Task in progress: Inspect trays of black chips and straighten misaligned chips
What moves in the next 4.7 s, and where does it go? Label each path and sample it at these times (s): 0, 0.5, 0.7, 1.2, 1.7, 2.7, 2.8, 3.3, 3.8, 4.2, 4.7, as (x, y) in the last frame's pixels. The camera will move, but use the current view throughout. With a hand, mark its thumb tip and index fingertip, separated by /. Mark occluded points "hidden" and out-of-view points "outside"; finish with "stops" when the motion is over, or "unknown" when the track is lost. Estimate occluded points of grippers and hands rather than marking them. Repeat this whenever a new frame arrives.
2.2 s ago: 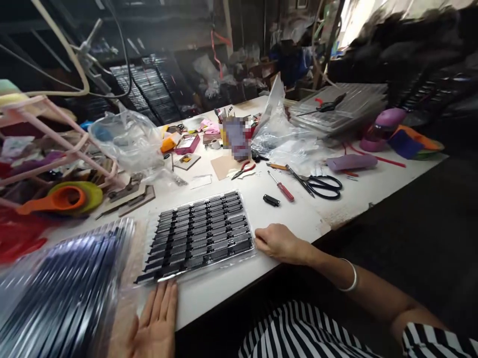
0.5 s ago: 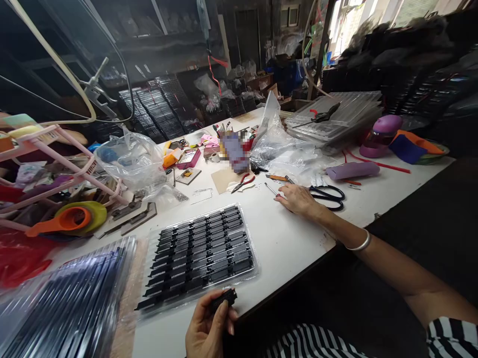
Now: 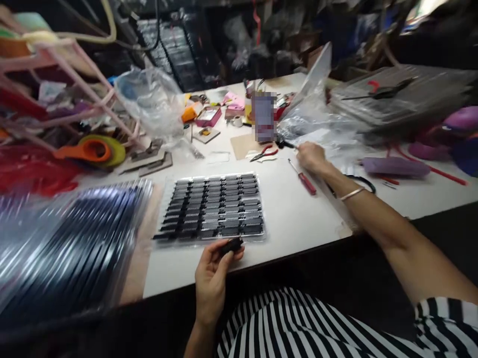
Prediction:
black chip connector with metal pins: (231, 246) (231, 248) (231, 250) (237, 250) (245, 246) (257, 261) (260, 265) (253, 248) (238, 245) (238, 243) (240, 241)
orange utility knife: (297, 148) (265, 237) (252, 254) (249, 255) (257, 251) (272, 260) (275, 262) (281, 212) (293, 206) stops
left hand: (230, 252)/(227, 243) (231, 252)/(228, 243) (230, 254)/(229, 242) (237, 257)/(232, 246) (243, 253)/(237, 240) (253, 272)/(255, 257) (252, 273)/(256, 260) (250, 259)/(244, 245) (242, 255)/(233, 232) stops
right hand: (293, 153)/(296, 149) (269, 246)/(255, 237) (250, 262)/(247, 249) (245, 266)/(253, 263) (255, 260)/(260, 260) (267, 265)/(256, 258) (270, 266)/(257, 259) (280, 215)/(274, 212) (282, 159)/(281, 156) (283, 156)/(285, 151) (282, 158)/(284, 153)

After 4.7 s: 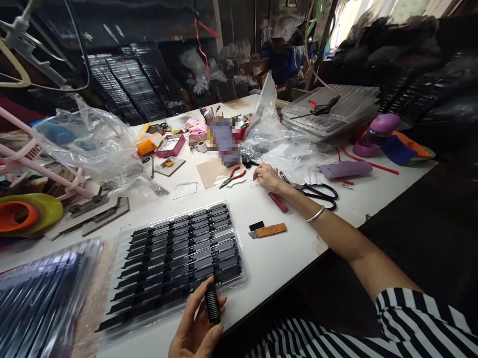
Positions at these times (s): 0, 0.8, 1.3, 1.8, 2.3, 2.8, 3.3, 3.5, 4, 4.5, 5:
black chip connector with metal pins: (213, 303) (208, 305) (219, 308) (220, 313) (221, 312) (223, 311) (215, 308) (211, 309) (205, 333) (214, 328) (221, 317)
small black plastic chip cover: (256, 226) (256, 226) (256, 226) (256, 226) (256, 226) (256, 226) (256, 226) (255, 226) (250, 227) (253, 233) (252, 237)
thin metal pin: hidden (254, 170) (240, 269) hidden hidden hidden hidden hidden hidden hidden hidden
left hand: (217, 316)/(204, 286) (215, 321)/(200, 292) (230, 324)/(212, 292) (235, 326)/(216, 291) (235, 326)/(216, 293) (233, 319)/(218, 290) (223, 324)/(208, 291) (219, 327)/(206, 293) (194, 314)/(198, 317) (206, 309)/(208, 311) (224, 319)/(219, 299)
right hand: (252, 180)/(253, 174) (255, 174)/(254, 169) (242, 263)/(243, 262) (223, 290)/(223, 301) (223, 294)/(219, 305) (233, 312)/(216, 296) (251, 227)/(256, 222) (254, 226)/(258, 222) (255, 226)/(250, 230) (252, 238)/(249, 238) (248, 260)/(238, 253)

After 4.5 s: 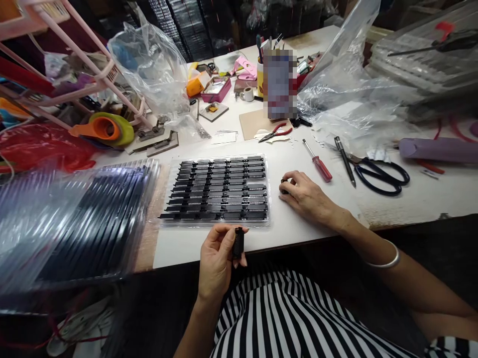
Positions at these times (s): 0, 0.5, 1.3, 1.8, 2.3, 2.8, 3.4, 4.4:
black chip connector with metal pins: (238, 243) (245, 238) (248, 245) (253, 244) (268, 247) (257, 237) stops
small black plastic chip cover: (285, 189) (283, 192) (280, 198) stops
thin metal pin: hidden hidden hidden hidden (275, 219) (295, 208) (291, 213) hidden
left hand: (234, 228)/(234, 231) (247, 240)/(244, 226) (242, 251)/(254, 233) (248, 249)/(259, 233) (270, 253)/(273, 237) (260, 248)/(253, 222) (262, 246)/(254, 220) (265, 249)/(257, 223)
right hand: (283, 193)/(279, 192) (276, 207)/(268, 199) (262, 238)/(253, 237) (265, 239)/(261, 236) (284, 222)/(274, 218) (308, 206)/(299, 205) (295, 209)/(297, 214) (268, 232)/(254, 227)

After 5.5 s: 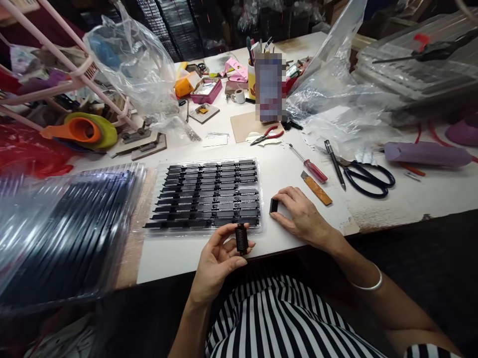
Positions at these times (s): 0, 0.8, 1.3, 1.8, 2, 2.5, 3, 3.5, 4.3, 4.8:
small black plastic chip cover: (274, 206) (248, 241) (248, 241) (250, 239) (250, 239) (252, 237) (249, 238) stops
left hand: (246, 259)/(237, 228) (245, 257)/(238, 227) (248, 257)/(241, 226) (249, 256)/(241, 225) (250, 257)/(242, 226) (248, 251)/(239, 224) (235, 236)/(235, 224) (238, 239)/(237, 225) (240, 241)/(240, 226) (242, 246)/(239, 225)
right hand: (274, 210)/(272, 202) (252, 249)/(245, 229) (253, 251)/(246, 230) (254, 250)/(250, 229) (254, 250)/(249, 229) (258, 248)/(252, 227) (254, 249)/(248, 231) (250, 245)/(244, 228) stops

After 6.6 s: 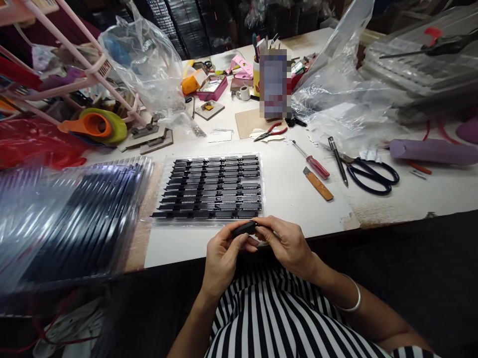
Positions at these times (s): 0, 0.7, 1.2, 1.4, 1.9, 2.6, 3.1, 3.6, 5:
clear plastic tray of black chips: (209, 189) (209, 189) (209, 189) (209, 189) (209, 189) (209, 189) (209, 189) (209, 189) (225, 200)
black chip connector with metal pins: (244, 230) (246, 232) (253, 239) (256, 245) (256, 255) (234, 249) (258, 178) (247, 177) hidden
left hand: (247, 233)/(249, 222) (249, 236)/(250, 226) (244, 240)/(250, 235) (247, 248)/(251, 243) (249, 257)/(254, 257) (231, 253)/(231, 244) (167, 234)/(166, 225) (153, 222)/(141, 211) (152, 246)/(150, 234)
right hand: (262, 228)/(250, 224) (261, 233)/(257, 233) (265, 246)/(262, 247) (258, 253)/(251, 234) (257, 258)/(249, 252) (240, 250)/(232, 247) (269, 179)/(263, 176) (267, 181)/(252, 172) (291, 208)/(286, 196)

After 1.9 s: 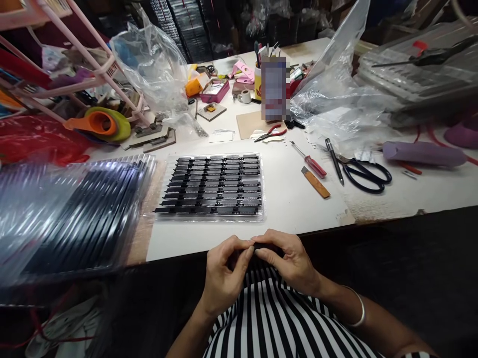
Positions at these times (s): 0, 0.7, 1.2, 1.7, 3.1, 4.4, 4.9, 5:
clear plastic tray of black chips: (211, 186) (211, 186) (211, 186) (211, 186) (227, 195) (235, 210) stops
black chip connector with metal pins: (257, 246) (236, 241) (259, 174) (248, 174) hidden hidden hidden hidden
left hand: (250, 248)/(254, 247) (232, 245)/(232, 236) (170, 226)/(170, 218) (157, 215)/(145, 205) (155, 237)/(153, 227) (201, 194)/(186, 173) unknown
right hand: (258, 248)/(250, 243) (242, 241)/(233, 239) (269, 176)/(264, 172) (267, 177)/(253, 169) (290, 203)/(285, 192) (301, 179)/(298, 169) (310, 183)/(303, 177) (311, 196)/(301, 189)

